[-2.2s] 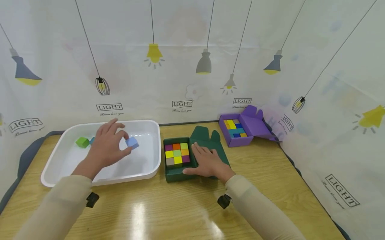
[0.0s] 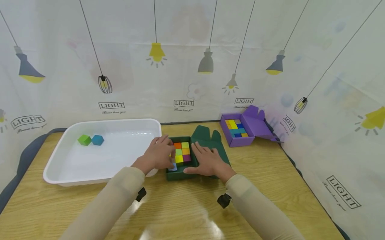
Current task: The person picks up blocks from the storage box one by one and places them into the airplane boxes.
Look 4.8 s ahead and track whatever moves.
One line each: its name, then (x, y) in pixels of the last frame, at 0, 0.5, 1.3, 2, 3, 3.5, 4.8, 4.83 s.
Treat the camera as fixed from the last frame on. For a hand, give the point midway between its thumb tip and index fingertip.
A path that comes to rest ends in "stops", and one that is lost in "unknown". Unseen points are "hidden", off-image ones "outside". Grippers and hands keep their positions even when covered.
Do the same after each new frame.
teal block: (97, 140) (97, 140) (97, 140) (99, 141) (99, 151) (115, 144) (182, 163) (181, 164)
left hand: (174, 160) (141, 143) (103, 140) (101, 141) (102, 150) (118, 145) (181, 163) (181, 163)

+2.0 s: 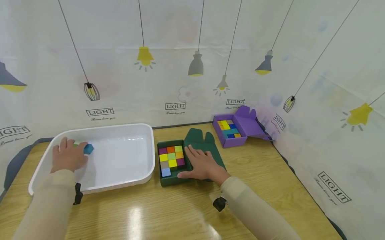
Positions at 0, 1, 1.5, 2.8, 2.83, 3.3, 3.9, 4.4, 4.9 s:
teal block: (88, 149) (89, 159) (105, 151) (175, 167) (174, 168) stops
left hand: (91, 149) (93, 158) (109, 151) (175, 167) (175, 167) (173, 169) (172, 168) (145, 152) (89, 151)

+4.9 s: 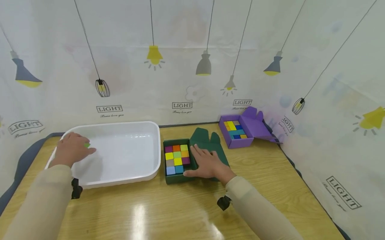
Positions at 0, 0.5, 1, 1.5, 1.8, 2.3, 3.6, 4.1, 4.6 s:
green block: (87, 145) (87, 143) (86, 142) (93, 146) (94, 146) (109, 152) (167, 150) (186, 158) (187, 166)
left hand: (98, 146) (93, 149) (94, 150) (99, 148) (98, 149) (112, 151) (166, 149) (185, 157) (185, 164)

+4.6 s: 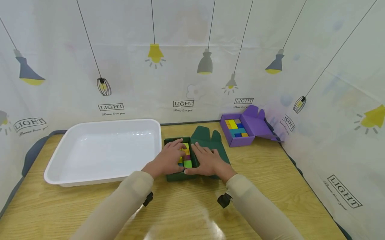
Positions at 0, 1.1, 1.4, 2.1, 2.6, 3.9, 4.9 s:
dark green cardboard box: (192, 155) (195, 155) (195, 155) (196, 160) (199, 166) (220, 166) (259, 160)
left hand: (186, 162) (98, 152) (74, 156) (77, 156) unknown

